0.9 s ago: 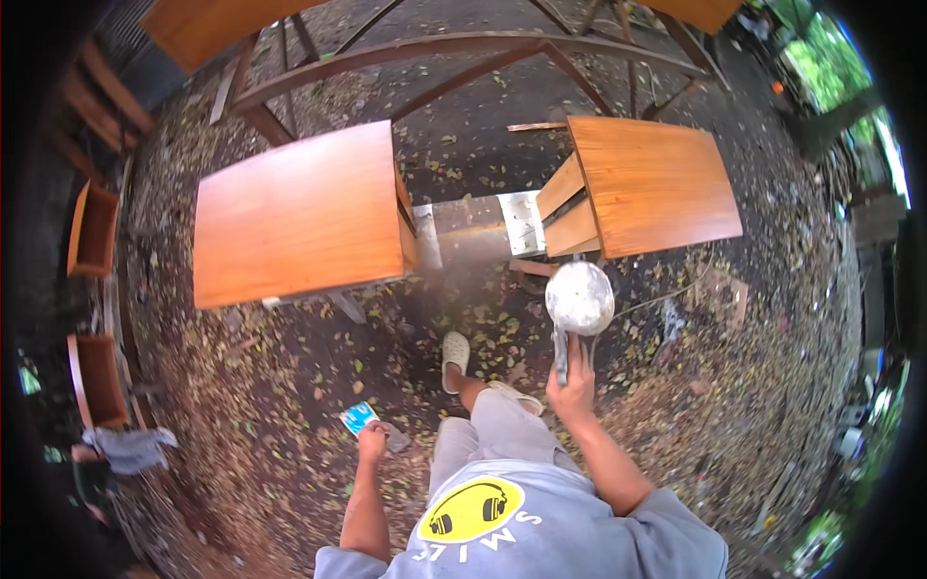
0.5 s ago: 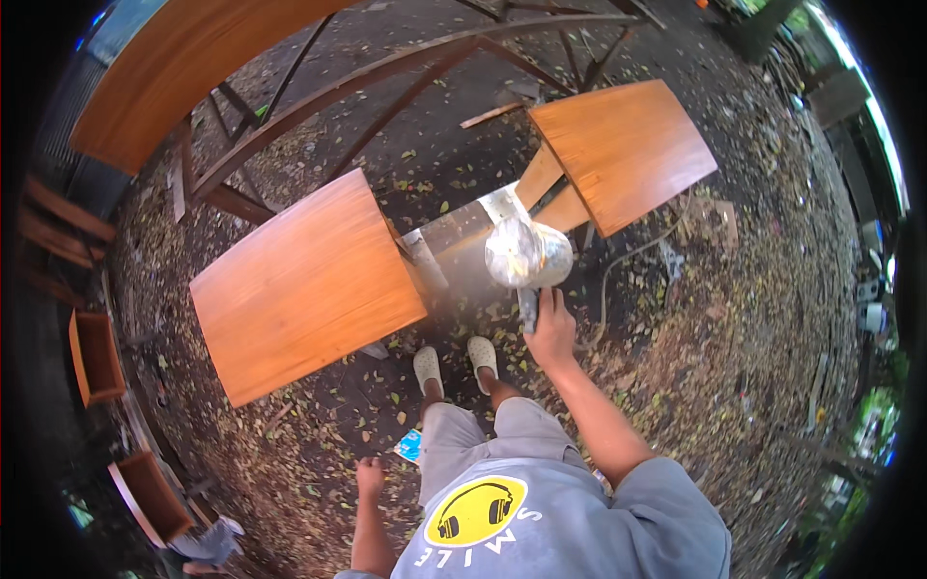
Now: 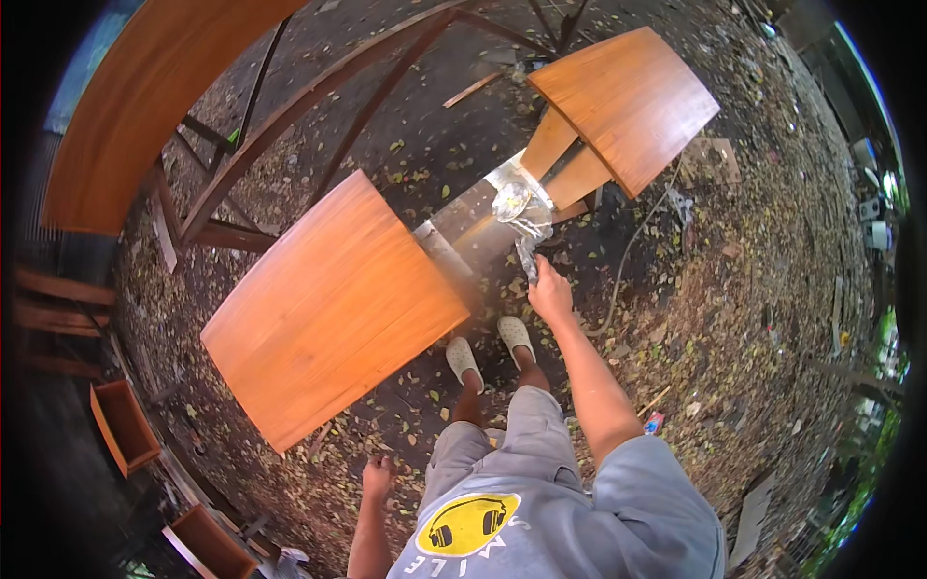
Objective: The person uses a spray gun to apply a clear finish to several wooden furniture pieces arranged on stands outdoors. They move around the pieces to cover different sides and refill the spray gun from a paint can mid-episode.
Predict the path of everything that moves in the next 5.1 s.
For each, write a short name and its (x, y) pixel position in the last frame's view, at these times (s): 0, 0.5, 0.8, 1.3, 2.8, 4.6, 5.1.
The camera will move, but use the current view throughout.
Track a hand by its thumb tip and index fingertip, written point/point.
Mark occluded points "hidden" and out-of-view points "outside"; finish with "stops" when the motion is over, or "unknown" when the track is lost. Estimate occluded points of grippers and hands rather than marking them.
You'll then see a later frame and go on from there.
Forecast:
silver spray gun with paint cup: (521, 224) (579, 314) (562, 293) (557, 279) (669, 253) (666, 176) (692, 160)
thin air hose: (621, 268) (638, 259) (639, 276) (638, 279) (638, 316) (636, 297) (608, 319)
left hand: (385, 456)/(388, 459) (371, 422)/(374, 424) (364, 425)/(366, 426) (358, 431)/(359, 432) (509, 395)/(495, 408) (673, 369)/(649, 388) (677, 369)/(654, 388)
right hand: (532, 278)/(539, 253) (565, 354)/(590, 323) (564, 348)/(575, 323) (562, 331)/(573, 308) (664, 281)/(652, 285) (668, 194)/(663, 203) (681, 171)/(676, 181)

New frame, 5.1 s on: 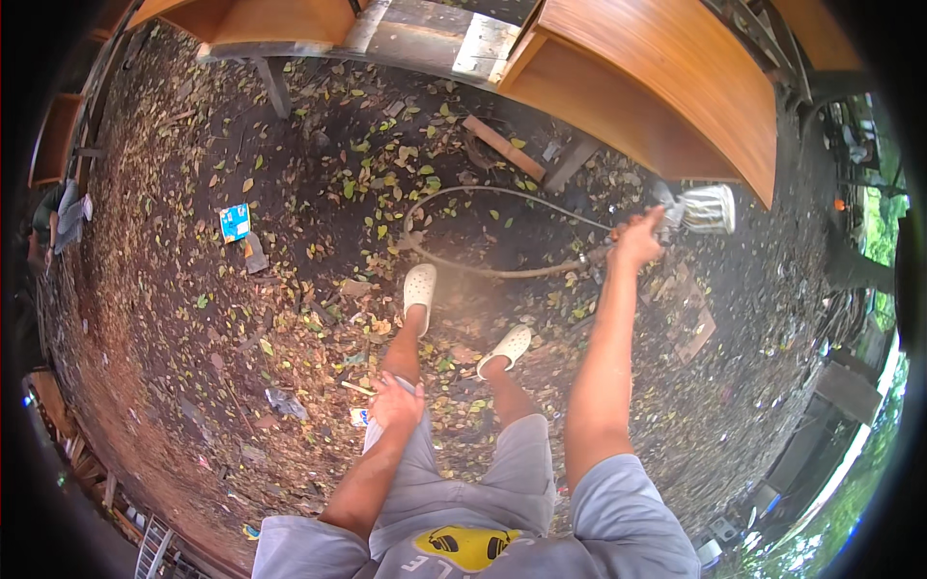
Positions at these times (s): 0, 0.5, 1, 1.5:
silver spray gun with paint cup: (684, 213) (696, 260) (653, 214) (660, 216)
thin air hose: (407, 229) (417, 240) (417, 246) (407, 240)
right hand: (660, 204)/(642, 211) (657, 246)/(650, 253) (603, 229)/(602, 232) (614, 228)/(605, 231)

